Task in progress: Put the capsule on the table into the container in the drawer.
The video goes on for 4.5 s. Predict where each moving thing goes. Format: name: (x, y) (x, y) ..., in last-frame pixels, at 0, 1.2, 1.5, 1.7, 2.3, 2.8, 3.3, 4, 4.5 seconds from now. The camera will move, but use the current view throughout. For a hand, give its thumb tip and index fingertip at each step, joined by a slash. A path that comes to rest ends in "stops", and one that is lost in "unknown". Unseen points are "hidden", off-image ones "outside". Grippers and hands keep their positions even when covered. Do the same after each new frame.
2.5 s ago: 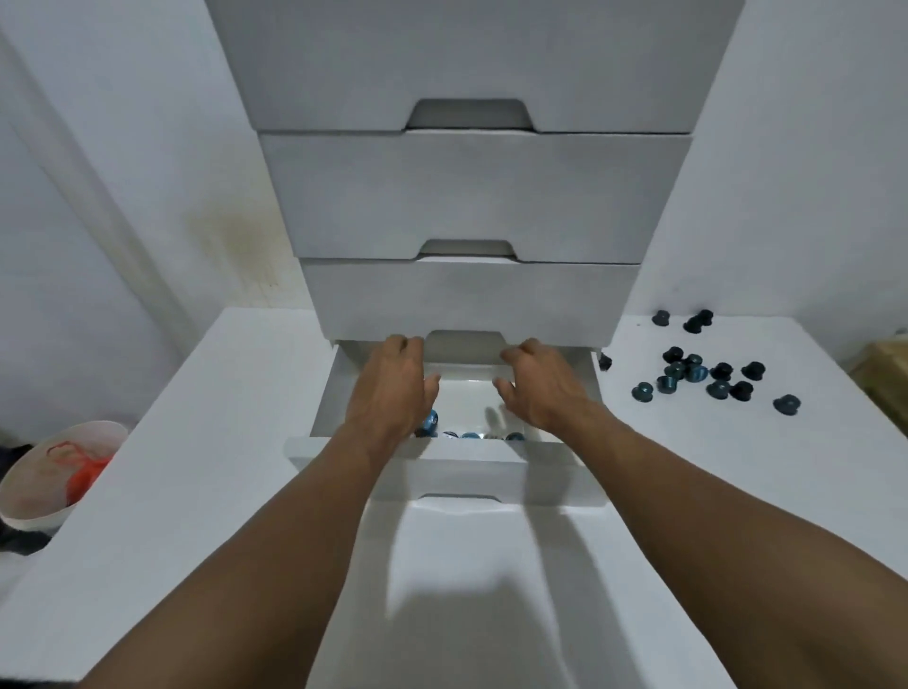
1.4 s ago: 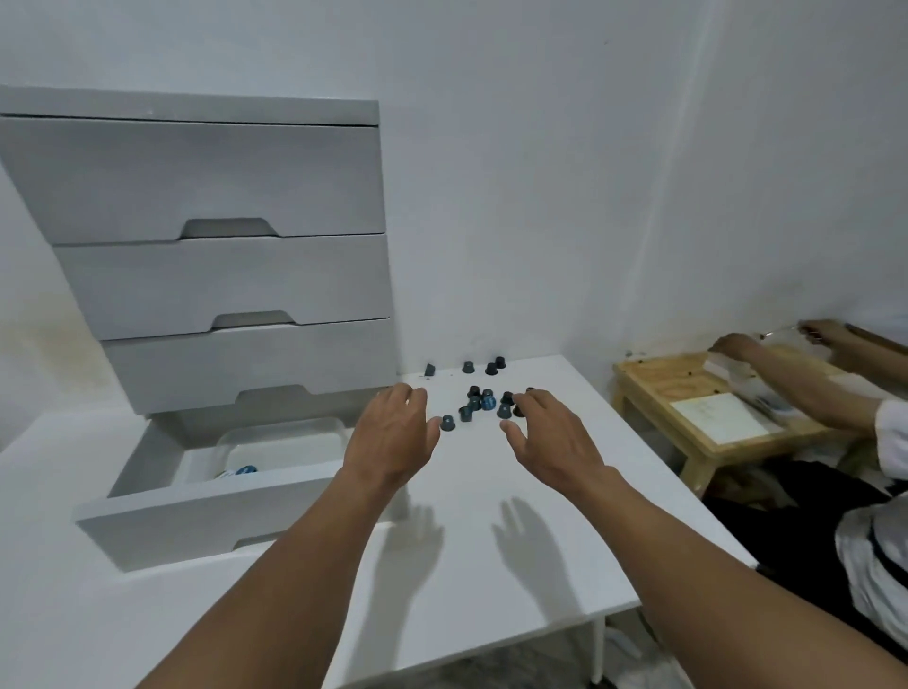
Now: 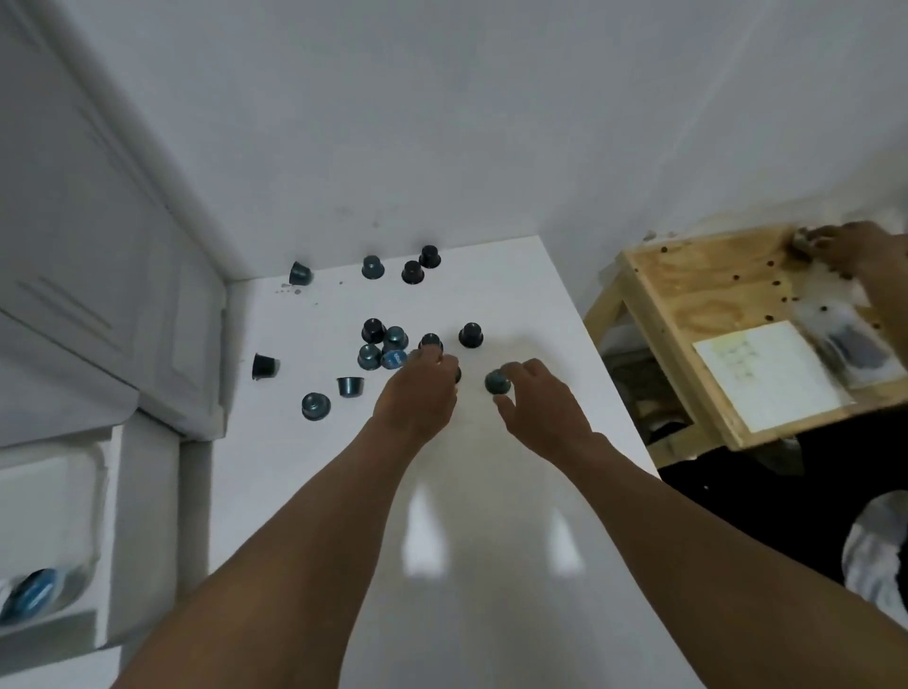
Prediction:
black capsule with blue lid: (455, 375) (433, 404) (363, 509) outside outside outside outside outside outside
teal capsule with blue lid: (497, 381) (480, 367) (435, 471) (325, 603) outside outside outside outside outside
left hand: (448, 381)/(446, 366) (415, 390)/(422, 367) (347, 558)/(350, 513) outside outside outside outside outside outside
right hand: (497, 394)/(503, 372) (488, 379)/(480, 360) (456, 502)/(441, 486) (345, 677)/(321, 641) outside outside outside outside outside

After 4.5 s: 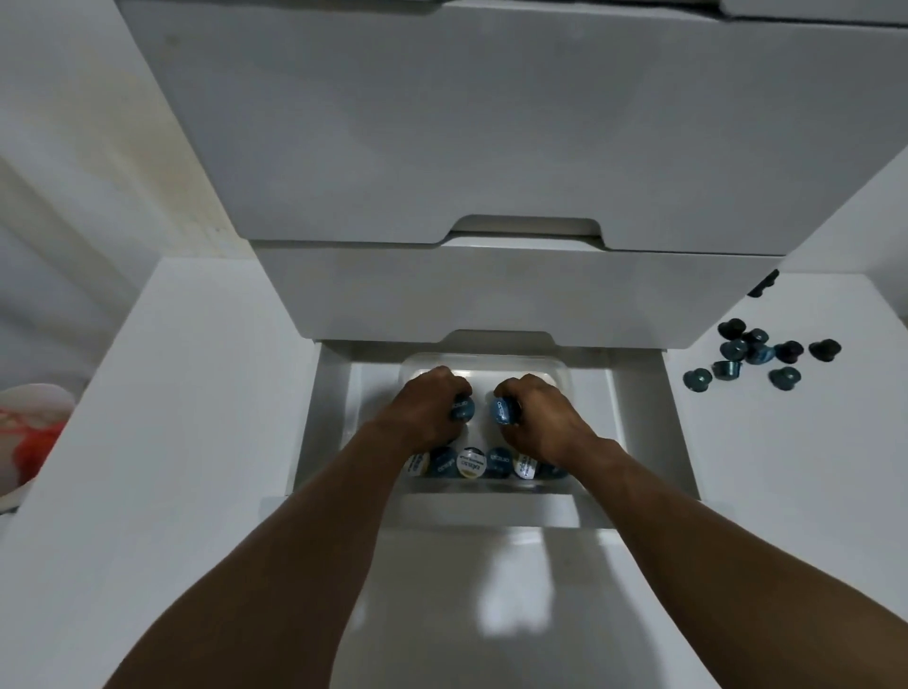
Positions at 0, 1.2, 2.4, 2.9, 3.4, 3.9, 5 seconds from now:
black capsule with blue lid: (463, 409) (473, 426) stops
teal capsule with blue lid: (504, 411) (500, 423) (501, 433) stops
left hand: (461, 418)/(467, 390) (478, 431)/(483, 404) (461, 423)/(455, 389) (528, 456)/(502, 426) outside/(838, 637) outside (725, 375)/(707, 364)
right hand: (505, 427)/(496, 397) (509, 424)/(498, 397) (523, 409)/(522, 385) (639, 443)/(639, 407) outside outside (743, 359)/(732, 349)

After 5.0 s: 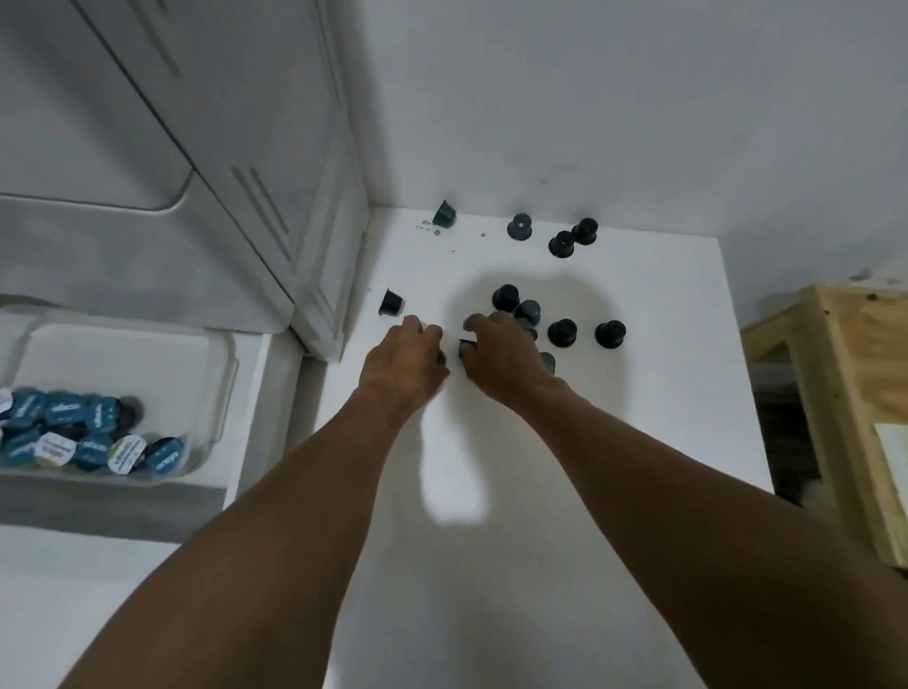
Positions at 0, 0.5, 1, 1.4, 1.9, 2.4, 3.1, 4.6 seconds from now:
teal capsule with white lid: (440, 358) (438, 362) (447, 441) outside outside outside (0, 393) (139, 400)
teal capsule with blue lid: (465, 348) (467, 356) (509, 411) (383, 653) outside outside (106, 393) (180, 398)
left hand: (442, 360)/(433, 343) (440, 371)/(435, 356) (447, 445)/(421, 430) outside outside outside outside/(6, 356) (126, 394)/(156, 373)
right hand: (466, 342)/(470, 327) (468, 359)/(471, 346) (517, 440)/(517, 396) outside/(382, 636) outside outside (91, 418)/(88, 369) (174, 403)/(187, 369)

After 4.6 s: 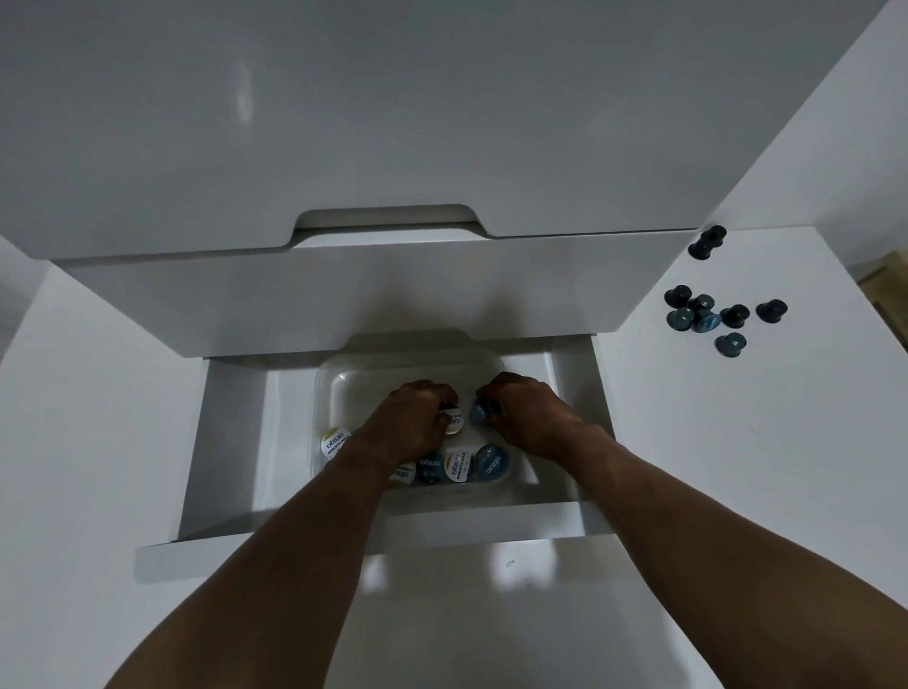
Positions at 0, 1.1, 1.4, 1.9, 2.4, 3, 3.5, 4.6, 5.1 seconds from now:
teal capsule with white lid: (451, 419) (456, 439) stops
teal capsule with blue lid: (482, 412) (488, 435) stops
teal capsule with white lid: (729, 344) (729, 344) (729, 344) (729, 344) (729, 344) (729, 344) hidden (809, 346) outside
black capsule with blue lid: (770, 310) (770, 310) (770, 310) (770, 310) (770, 310) (770, 310) (770, 310) (817, 330) outside
left hand: (447, 414)/(456, 396) (447, 426)/(447, 393) (429, 424)/(414, 393) (566, 571)/(546, 512) outside outside (830, 349)/(811, 337) (816, 355)/(817, 326) outside
right hand: (490, 414)/(479, 388) (493, 426)/(487, 394) (509, 420)/(510, 395) (685, 572)/(701, 500) outside outside (895, 353)/(877, 322) (865, 334)/(827, 320) outside

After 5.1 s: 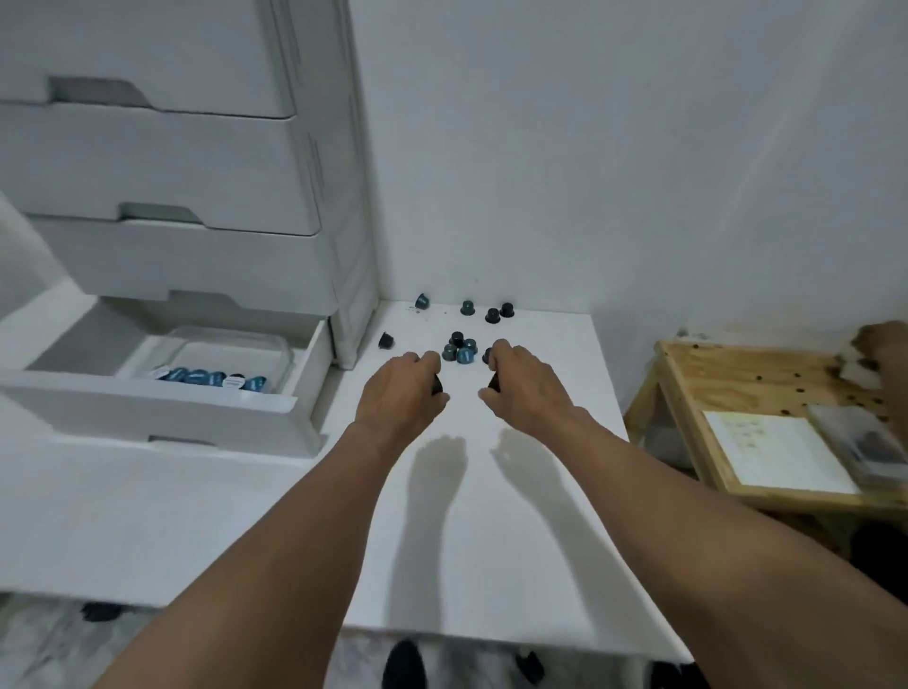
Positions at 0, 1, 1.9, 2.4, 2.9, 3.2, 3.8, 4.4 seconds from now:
teal capsule with white lid: (436, 385) (92, 368) (145, 340) (173, 349) (178, 355) (177, 354) (173, 359) hidden
black capsule with blue lid: (494, 382) (171, 359) (197, 347) (205, 355) (206, 357) (206, 360) (191, 360) (186, 360)
left hand: (440, 389)/(429, 371) (85, 375)/(86, 351) (139, 346)/(149, 324) (162, 350)/(178, 337) (170, 354)/(182, 342) (168, 350)/(186, 340) (163, 351)/(180, 346) (153, 343)/(161, 332)
right hand: (492, 387)/(496, 367) (159, 372)/(162, 357) (187, 351)/(192, 334) (193, 359)/(205, 336) (193, 356)/(210, 343) (201, 359)/(211, 345) (187, 358)/(196, 345) (187, 347)/(202, 333)

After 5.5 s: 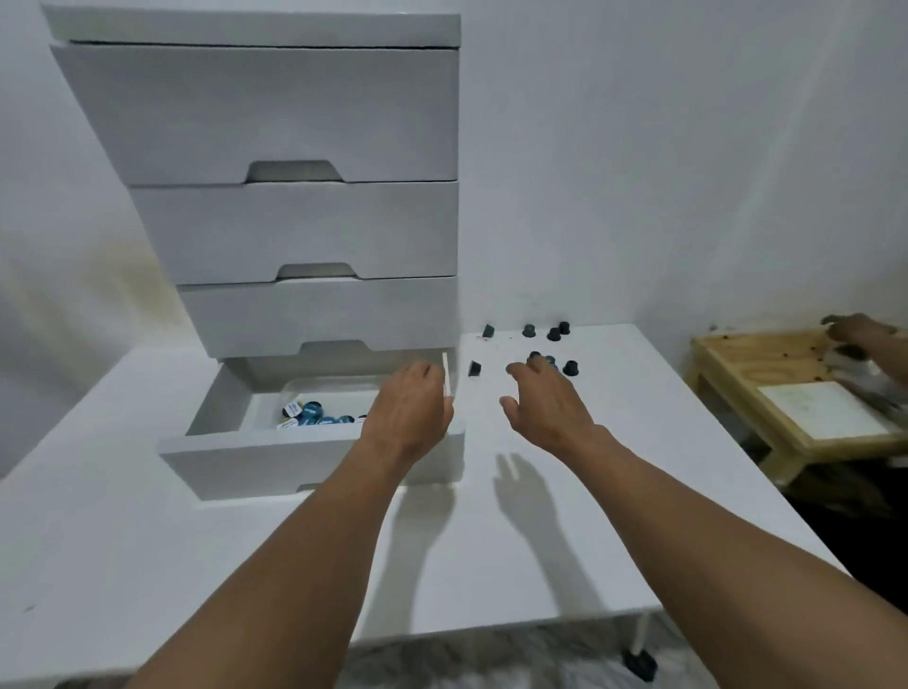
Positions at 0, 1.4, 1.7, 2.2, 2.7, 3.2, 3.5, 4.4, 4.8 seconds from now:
black capsule with blue lid: (474, 369) hidden hidden hidden hidden (597, 371) (579, 366) (318, 391) (293, 362)
teal capsule with blue lid: (534, 369) (534, 369) (533, 369) (535, 368) (570, 353) (622, 365) (607, 358) (386, 379) (358, 366)
left hand: (447, 394)/(436, 384) (502, 348)/(495, 348) (483, 365)/(482, 359) (493, 373)/(490, 372) (542, 356)/(536, 349) (610, 376)/(596, 360) (597, 366)/(574, 347) (330, 399)/(321, 372) (301, 374)/(295, 350)
right hand: (510, 399)/(515, 380) (547, 354)/(543, 350) (540, 363)/(534, 359) (542, 363)/(537, 362) (580, 349)/(570, 346) (639, 369)/(632, 371) (619, 366)/(620, 368) (386, 388)/(376, 372) (364, 369)/(350, 356)

